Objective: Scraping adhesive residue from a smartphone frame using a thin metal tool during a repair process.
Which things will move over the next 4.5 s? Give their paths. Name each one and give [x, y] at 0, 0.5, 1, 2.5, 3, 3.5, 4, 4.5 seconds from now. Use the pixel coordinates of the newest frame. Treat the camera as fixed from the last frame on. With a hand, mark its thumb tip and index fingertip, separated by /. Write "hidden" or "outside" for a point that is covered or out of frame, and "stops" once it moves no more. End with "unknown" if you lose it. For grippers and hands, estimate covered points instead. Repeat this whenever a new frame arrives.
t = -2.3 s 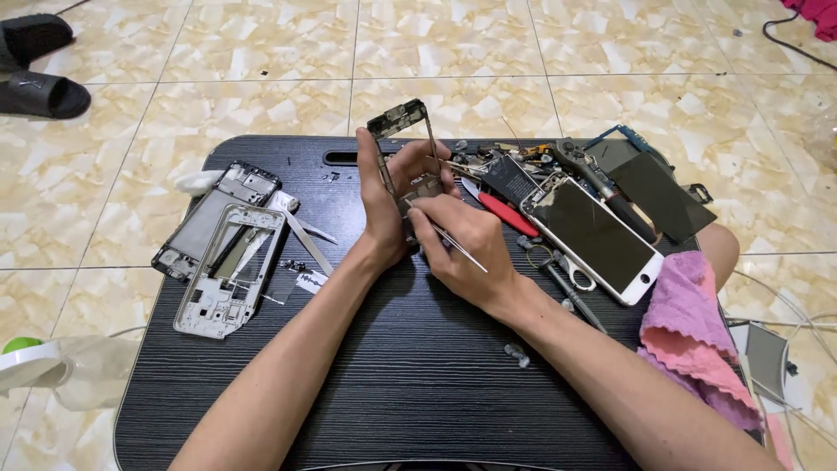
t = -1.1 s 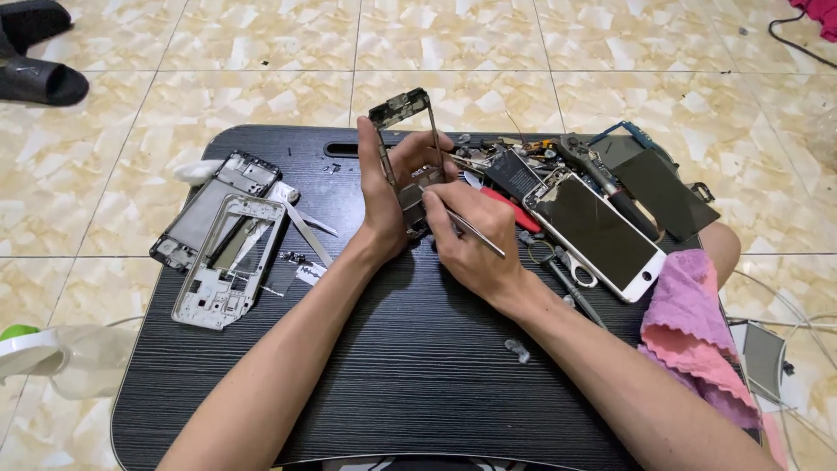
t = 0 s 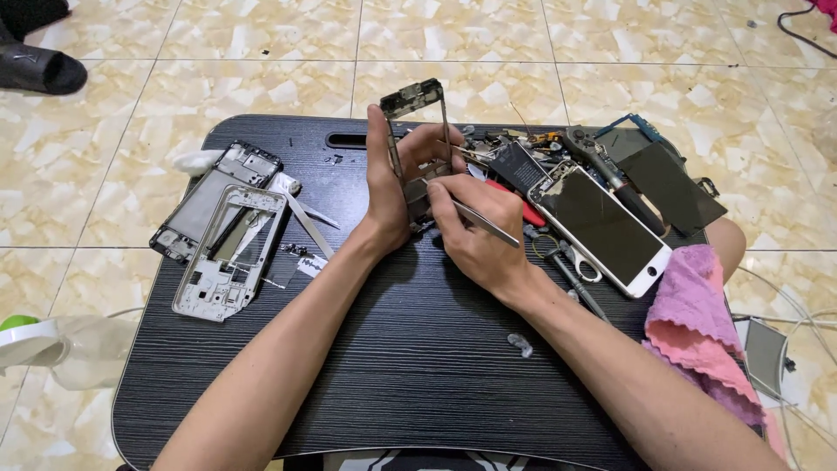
right hand: [432, 180]/[421, 193] [435, 179]/[424, 191] [435, 180]/[427, 195] [440, 177]/[431, 200] [447, 175]/[435, 196] [451, 174]/[438, 197] stops

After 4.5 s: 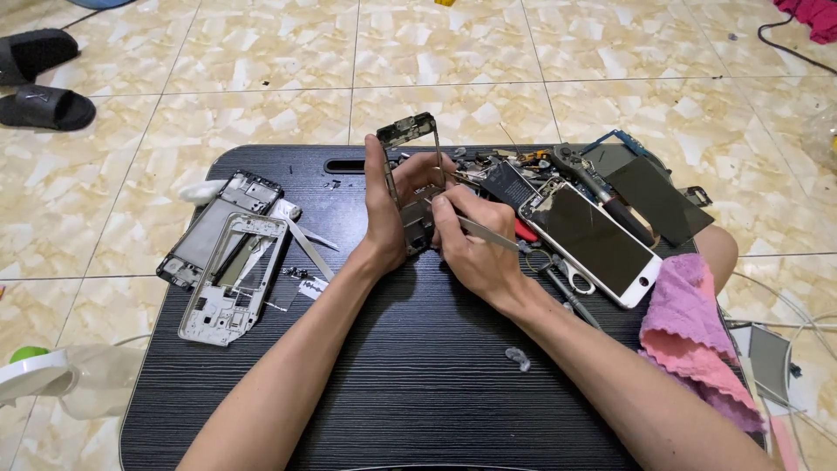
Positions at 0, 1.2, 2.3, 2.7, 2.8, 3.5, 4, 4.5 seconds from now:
thin metal scraping tool: [475, 228] [475, 229] [478, 222] [455, 241] [464, 236] [474, 226] [452, 242] [464, 232]
right hand: [439, 196]/[429, 219] [438, 196]/[432, 217] [437, 197]/[432, 218] [423, 203]/[427, 224] [428, 201]/[428, 223] [433, 200]/[428, 222] [420, 208]/[430, 227] [426, 202]/[429, 226]

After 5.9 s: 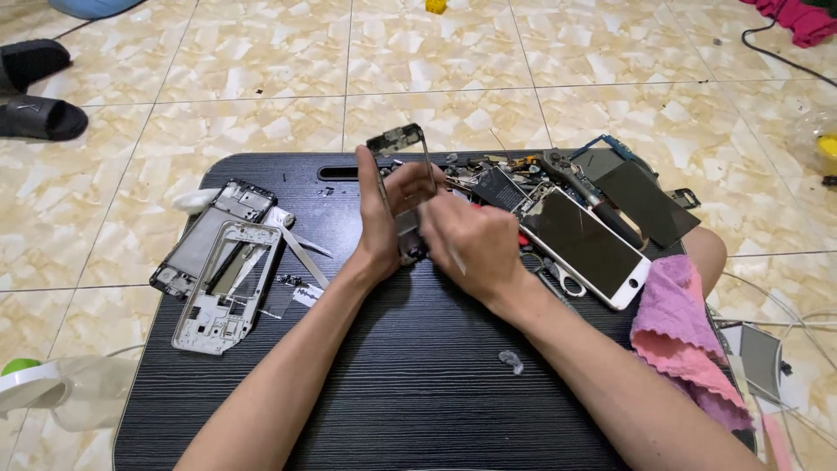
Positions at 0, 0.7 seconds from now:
thin metal scraping tool: [443, 238] [470, 234]

